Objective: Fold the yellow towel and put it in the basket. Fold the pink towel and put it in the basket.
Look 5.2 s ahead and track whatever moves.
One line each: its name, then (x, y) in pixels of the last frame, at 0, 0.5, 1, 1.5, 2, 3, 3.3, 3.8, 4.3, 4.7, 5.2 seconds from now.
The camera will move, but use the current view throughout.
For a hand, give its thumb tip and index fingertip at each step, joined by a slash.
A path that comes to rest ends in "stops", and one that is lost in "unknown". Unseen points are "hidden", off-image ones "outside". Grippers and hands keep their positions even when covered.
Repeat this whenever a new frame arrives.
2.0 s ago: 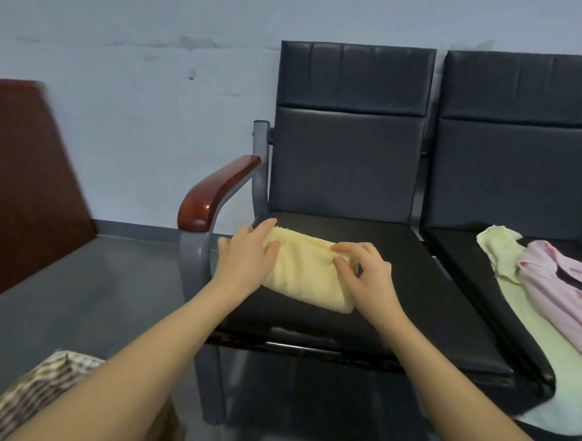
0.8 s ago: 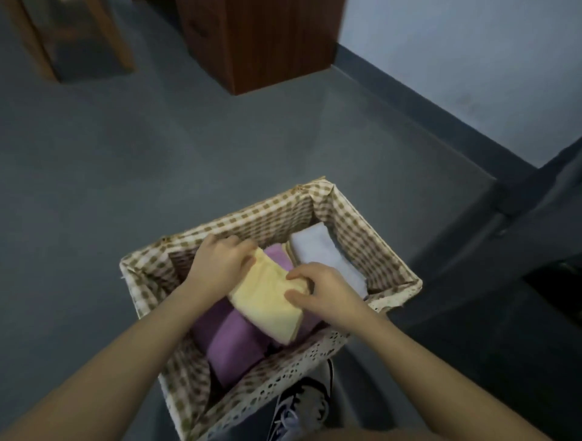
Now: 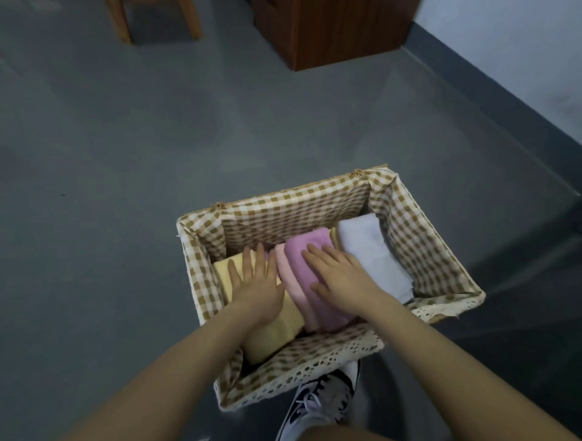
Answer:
left hand: (283, 276)/(273, 245) (291, 260)/(286, 234) outside unknown
right hand: (309, 280)/(301, 246) (316, 270)/(307, 242) outside unknown

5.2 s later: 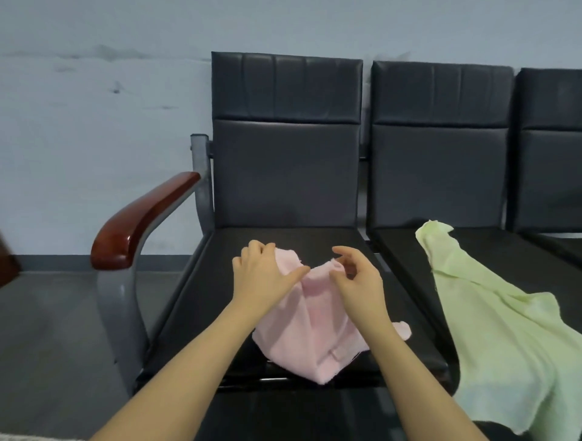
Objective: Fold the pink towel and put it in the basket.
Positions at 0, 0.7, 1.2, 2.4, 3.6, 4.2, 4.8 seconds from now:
light pink towel: (314, 323) (306, 322) (295, 321) (271, 292) (246, 282) (271, 320) (257, 313)
left hand: (303, 262)/(277, 249) (303, 301)/(291, 284) (276, 277)/(280, 281) (236, 234)/(239, 217) (230, 196)/(230, 199) (265, 274)/(270, 273) (269, 252)/(272, 254)
right hand: (338, 270)/(331, 249) (323, 291)/(335, 274) (312, 283)/(313, 270) (315, 246)/(306, 244) (341, 202)/(349, 184) (308, 273)/(310, 275) (303, 274)/(301, 273)

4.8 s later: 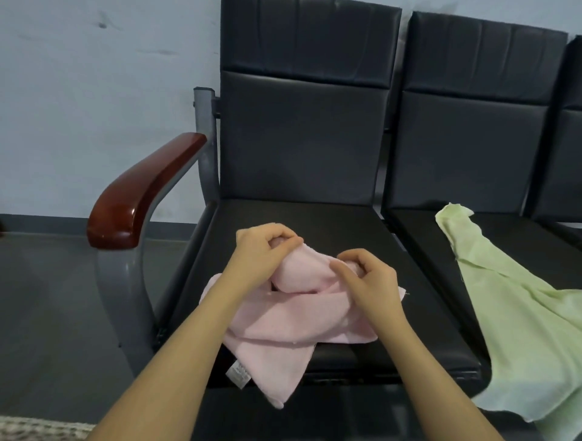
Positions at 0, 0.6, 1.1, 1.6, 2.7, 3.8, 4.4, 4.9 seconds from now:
light pink towel: (296, 314) (312, 315) (304, 313) (298, 306) (332, 242) (317, 241) (323, 193) (316, 278)
left hand: (298, 236)/(301, 239) (321, 269)/(307, 263) (311, 254)/(313, 252) (291, 212)/(299, 206) (234, 28)/(247, 32) (245, 143)/(251, 135) (223, 150)/(227, 138) (237, 248)/(230, 240)
right hand: (334, 262)/(333, 262) (344, 274)/(347, 273) (356, 270)/(352, 260) (376, 241)/(368, 235) (503, 91)/(489, 89) (402, 148)/(397, 150) (438, 145)/(437, 141) (405, 252)/(404, 259)

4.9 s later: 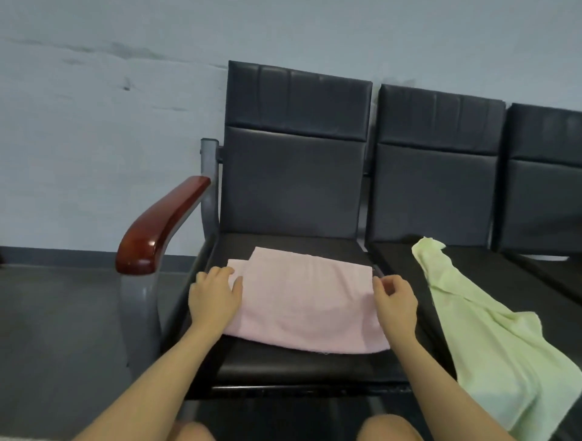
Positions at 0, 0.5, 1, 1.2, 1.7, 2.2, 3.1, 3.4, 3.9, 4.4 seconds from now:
light pink towel: (305, 302) (306, 309) (307, 313) (307, 312) (301, 304) (291, 313) (291, 313) (298, 300) (307, 278) (317, 229)
left hand: (237, 275)/(230, 269) (274, 259)/(269, 255) (268, 245)/(266, 244) (263, 247)/(263, 246) (249, 235)/(249, 233) (229, 257)/(231, 258) (236, 254)/(235, 256) (234, 232)/(233, 237) (225, 192)/(226, 194) (205, 110)/(211, 121)
right hand: (377, 278)/(377, 284) (357, 270)/(362, 270) (364, 267)/(367, 267) (363, 263)/(362, 263) (356, 250)/(352, 244) (349, 274)/(341, 272) (346, 266)/(342, 266) (357, 251)/(356, 245) (394, 223)/(389, 219) (448, 140)/(438, 140)

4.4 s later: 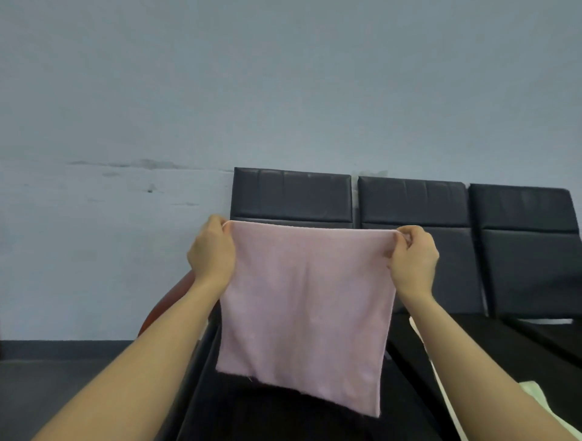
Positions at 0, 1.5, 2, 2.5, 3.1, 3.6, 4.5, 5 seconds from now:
light pink towel: (307, 309) (307, 304) (311, 384) (305, 376) (300, 379) (297, 381) (294, 408) (292, 407)
left hand: (220, 221)/(224, 227) (241, 274)/(243, 275) (234, 345)/(235, 348) (237, 335)/(237, 337) (263, 331)/(257, 322) (283, 371)/(278, 356) (223, 380)/(223, 365) (224, 382)/(220, 376)
right hand: (402, 232)/(394, 232) (385, 280)/(383, 275) (382, 347)/(378, 345) (370, 339)/(366, 339) (339, 342)/(339, 335) (308, 375)/(307, 359) (296, 393)/(289, 380) (296, 393)/(289, 380)

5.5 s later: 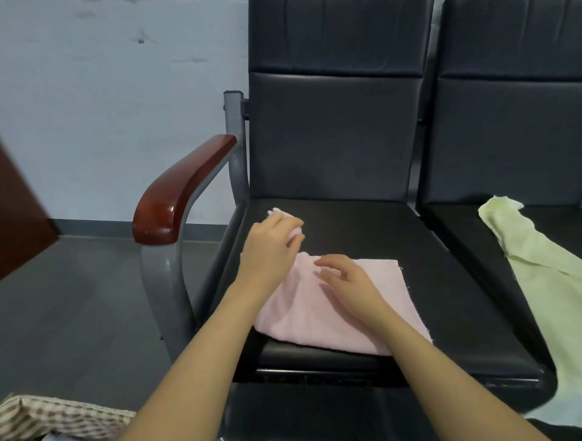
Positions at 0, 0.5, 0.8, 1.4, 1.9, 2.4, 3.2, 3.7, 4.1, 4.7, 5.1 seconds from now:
light pink towel: (326, 305) (372, 306) (371, 307) (362, 306) (360, 291) (360, 288) (360, 289) (359, 287) (361, 284) (366, 282) (367, 276)
left hand: (297, 232)/(300, 227) (387, 231)/(389, 230) (380, 255)/(373, 244) (348, 275)/(350, 259) (346, 265)/(344, 249) (359, 324)/(354, 298) (346, 339)/(344, 322) (343, 335)/(338, 321) (326, 309)/(329, 291) (325, 280)/(328, 280) (330, 242)/(322, 239)
right hand: (323, 273)/(312, 265) (404, 271)/(399, 266) (407, 261)/(407, 257) (377, 266)/(371, 243) (377, 256)/(368, 255) (372, 314)/(370, 300) (370, 333)/(366, 322) (387, 320)/(375, 314) (384, 321)/(384, 319) (410, 301)/(413, 297) (405, 260)/(413, 251)

